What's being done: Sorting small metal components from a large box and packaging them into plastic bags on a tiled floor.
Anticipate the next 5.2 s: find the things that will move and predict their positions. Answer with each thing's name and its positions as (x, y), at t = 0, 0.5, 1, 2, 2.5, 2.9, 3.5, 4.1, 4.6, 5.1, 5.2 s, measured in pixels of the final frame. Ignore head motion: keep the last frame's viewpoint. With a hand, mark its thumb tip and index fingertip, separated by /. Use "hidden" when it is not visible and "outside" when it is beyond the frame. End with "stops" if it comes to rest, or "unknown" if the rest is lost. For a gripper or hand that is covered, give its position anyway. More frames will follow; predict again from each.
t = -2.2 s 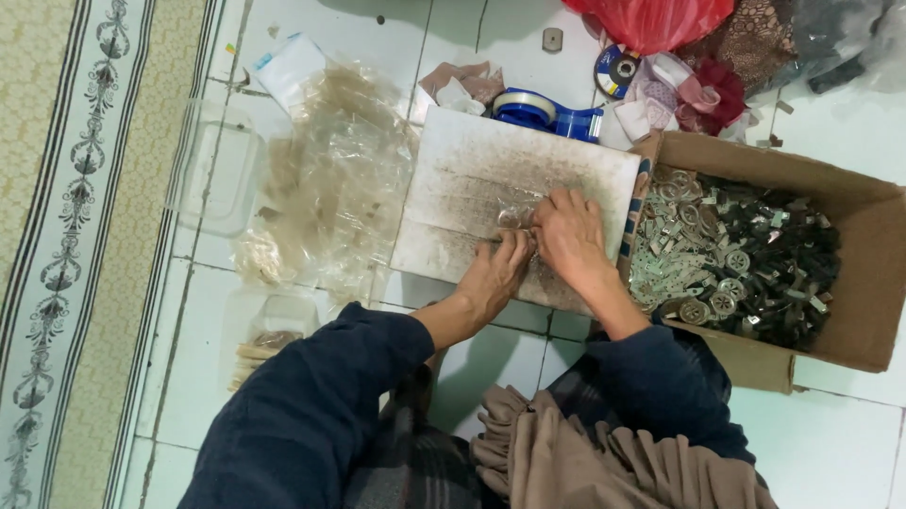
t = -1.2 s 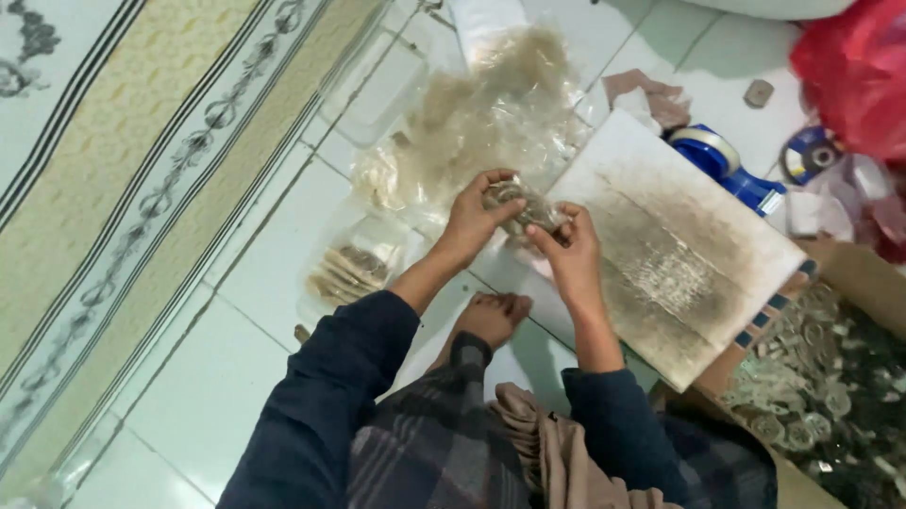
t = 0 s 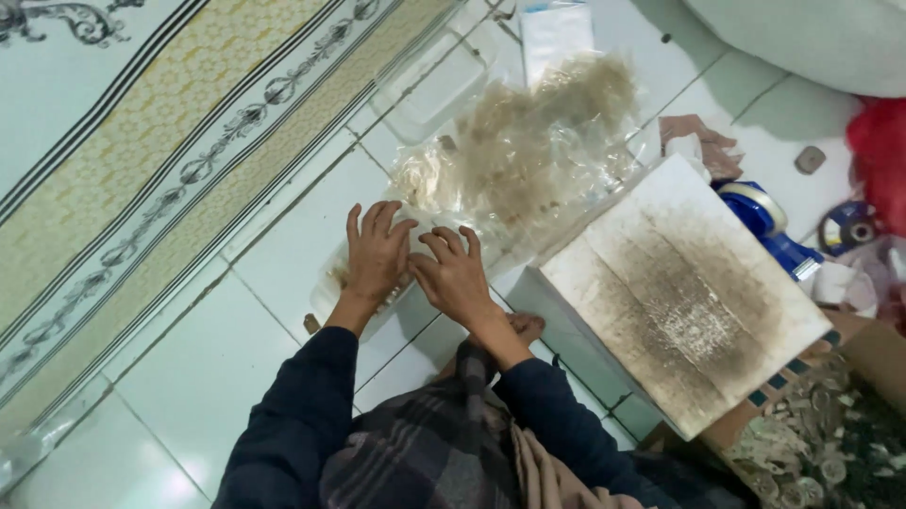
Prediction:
small plastic bag of metal buckles: (415, 254) (447, 235) stops
brownish-pink wiping cloth: (701, 144) (701, 144) (677, 151) (713, 243) (751, 254) (776, 255) (732, 272) (803, 110) (802, 135) stops
left hand: (405, 231)/(413, 223) (722, 192)/(740, 182) (732, 186)/(732, 174) (763, 291)/(781, 250) (738, 259)/(750, 219) (756, 289)/(766, 245) (715, 247)/(738, 249) (787, 168)/(810, 112) (831, 425)/(881, 427) (812, 402)/(836, 403) (814, 403)/(827, 404)
right hand: (409, 264)/(410, 257) (731, 242)/(737, 229) (724, 271)/(735, 261) (760, 316)/(718, 270) (812, 323)/(766, 265) (752, 300)/(720, 269) (696, 272)/(685, 263) (783, 380)/(792, 364) (869, 443)/(896, 440) (831, 430)/(846, 417) (832, 433)/(845, 417)

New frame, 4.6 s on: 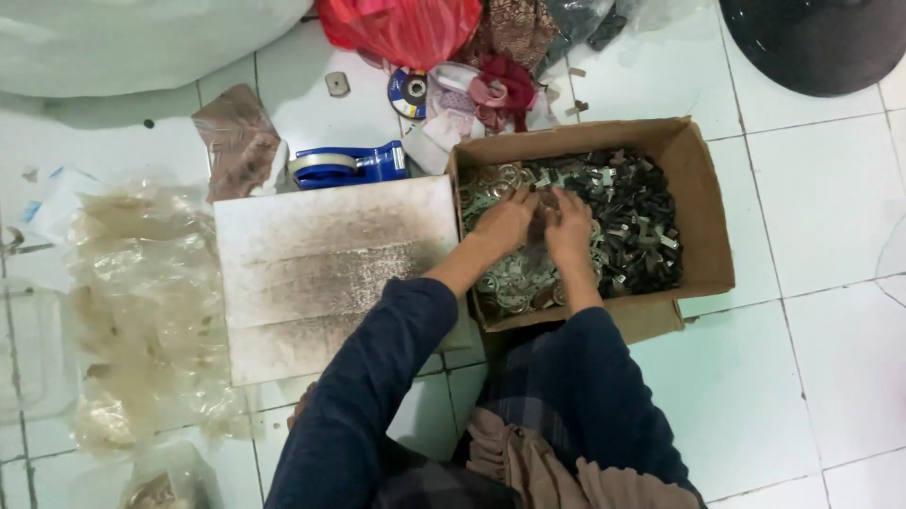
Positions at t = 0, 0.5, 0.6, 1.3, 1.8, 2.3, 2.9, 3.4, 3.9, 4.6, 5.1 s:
round metal buckle: hidden hidden hidden (521, 242) (388, 215) (359, 216) (372, 211) stops
round metal buckle: hidden hidden hidden hidden hidden hidden hidden (529, 231) (529, 227) (369, 247) (362, 244)
left hand: (526, 225)/(540, 194) (510, 222)/(518, 206) (509, 223)/(514, 215) (496, 265)/(500, 267) (374, 235)/(371, 218) (337, 242)/(342, 227) (505, 245)/(504, 249) (509, 230)/(515, 220) (511, 229)/(508, 227) (362, 255)/(368, 250) (355, 256)/(356, 252)
right hand: (549, 208)/(554, 189) (534, 223)/(530, 207) (534, 226)/(528, 208) (523, 246)/(516, 238) (387, 220)/(381, 215) (361, 242)/(349, 227) (513, 243)/(506, 229) (535, 225)/(533, 226) (531, 228)/(536, 223) (382, 252)/(374, 247) (371, 262)/(364, 251)

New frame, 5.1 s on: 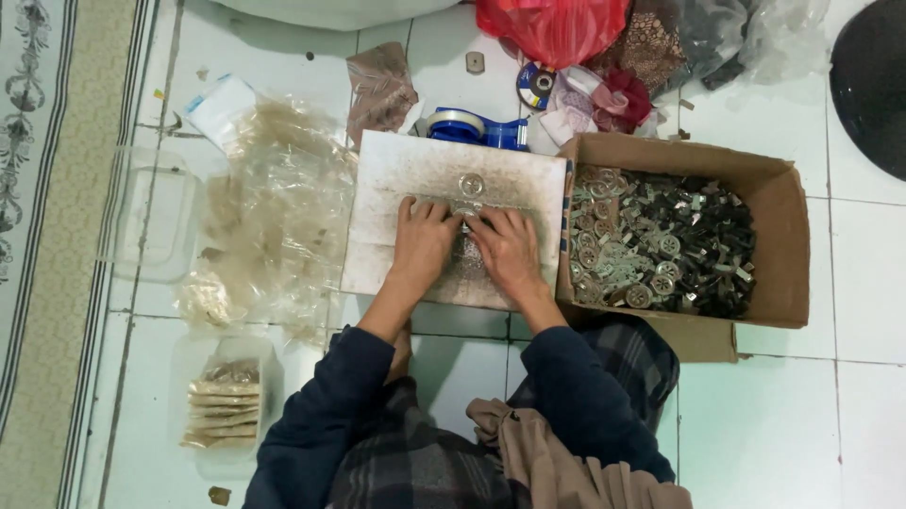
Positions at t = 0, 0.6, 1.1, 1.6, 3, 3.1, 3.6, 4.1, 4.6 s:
round metal buckle: (464, 213) (479, 213) (491, 213) stops
round metal buckle: hidden hidden hidden (623, 241) (491, 242) stops
round metal buckle: hidden hidden hidden hidden hidden hidden (604, 245) (502, 268) (484, 271)
left hand: (458, 222)/(460, 219) (531, 206)/(533, 203) (589, 254)/(582, 255) (607, 241)/(609, 238) (597, 232)/(603, 230) (591, 246)/(592, 248) (600, 240)/(601, 236) (510, 267)/(520, 264) (476, 269)/(494, 266)
right hand: (471, 232)/(467, 221) (587, 220)/(577, 205) (607, 247)/(620, 229) (622, 242)/(616, 244) (617, 226)/(616, 213) (607, 251)/(603, 238) (619, 245)/(610, 243) (511, 273)/(514, 263) (501, 279)/(498, 266)

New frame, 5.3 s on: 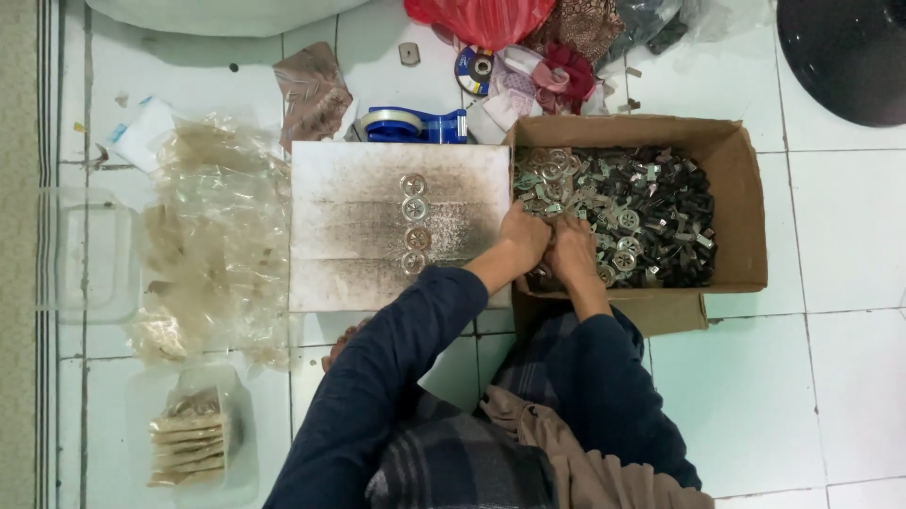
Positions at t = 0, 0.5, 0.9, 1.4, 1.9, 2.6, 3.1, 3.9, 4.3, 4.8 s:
round metal buckle: hidden (554, 231) (501, 241) (402, 296) (402, 280) stops
round metal buckle: hidden hidden hidden hidden hidden (563, 223) (492, 191) (437, 180) stops
left hand: (531, 236)/(532, 242) (539, 228)/(542, 235) (498, 240)/(498, 232) (404, 287)/(404, 278) (508, 233)/(516, 222) (547, 226)/(547, 231) (503, 190)/(496, 188) (518, 195)/(522, 185) (526, 238)/(530, 234) (540, 214)/(535, 211)
right hand: (553, 249)/(548, 219) (565, 222)/(556, 218) (519, 238)/(513, 227) (411, 286)/(415, 277) (539, 219)/(544, 216) (562, 230)/(561, 216) (508, 197)/(511, 183) (544, 184)/(547, 172) (547, 231)/(554, 208) (546, 218)/(549, 210)

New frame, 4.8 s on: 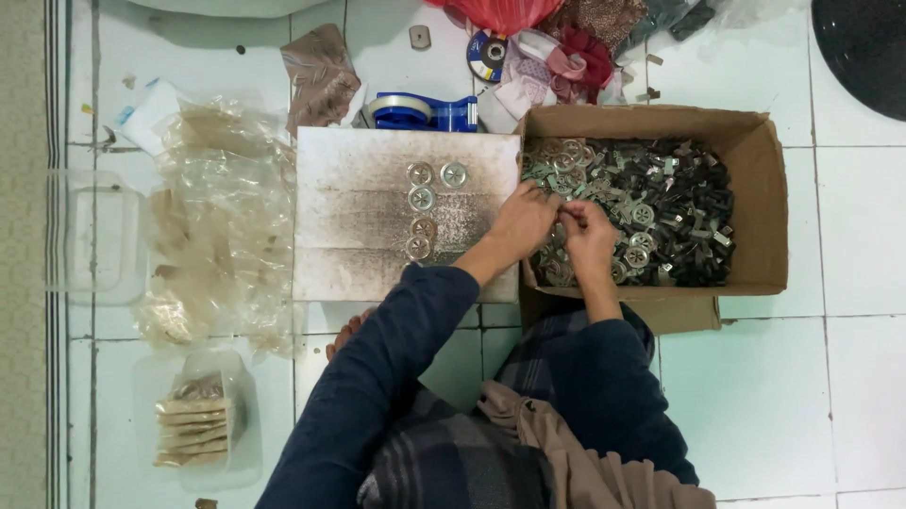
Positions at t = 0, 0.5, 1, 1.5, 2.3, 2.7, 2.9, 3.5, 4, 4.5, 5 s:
round metal buckle: (561, 208) (461, 198) (467, 194) (458, 196) stops
round metal buckle: hidden hidden hidden hidden (542, 166) (469, 191) (457, 193) (452, 221) stops
round metal buckle: hidden hidden hidden hidden hidden hidden hidden hidden hidden (552, 229) (472, 248)
left hand: (555, 210)/(550, 207) (464, 201)/(457, 195) (465, 197)/(466, 184) (540, 214)/(541, 225) (515, 157)/(517, 167) (445, 189)/(446, 191) (444, 200)/(442, 187) (455, 222)/(444, 192) (519, 220)/(523, 205) (532, 224)/(530, 228) (465, 256)/(455, 244)
right hand: (561, 214)/(564, 206) (470, 202)/(477, 193) (485, 188)/(495, 183) (548, 229)/(552, 220) (538, 169)/(536, 165) (467, 190)/(466, 185) (456, 185)/(458, 179) (473, 208)/(462, 185) (552, 224)/(552, 209) (561, 228)/(557, 223) (472, 244)/(474, 235)

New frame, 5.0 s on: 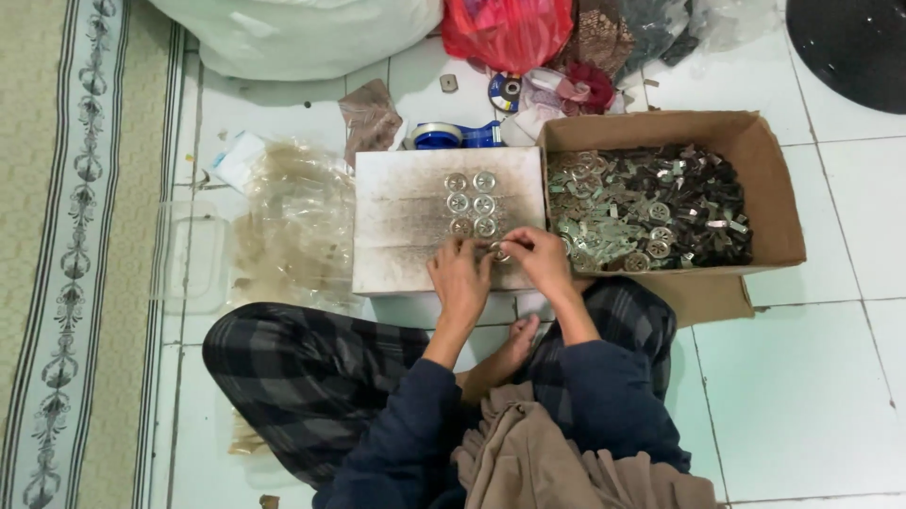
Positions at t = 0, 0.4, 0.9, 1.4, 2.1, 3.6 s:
round metal buckle: (500, 250) (478, 254) stops
round metal buckle: hidden hidden hidden hidden (491, 255) (447, 298)
left hand: (494, 258)/(484, 247) (481, 265)/(471, 253) (564, 234)/(563, 238) (562, 235)/(562, 244) (480, 280)/(466, 249) (308, 300)/(267, 278)
right hand: (501, 249)/(503, 241) (482, 247)/(492, 241) (571, 249)/(572, 243) (577, 244)/(574, 234) (497, 253)/(502, 244) (352, 287)/(345, 274)

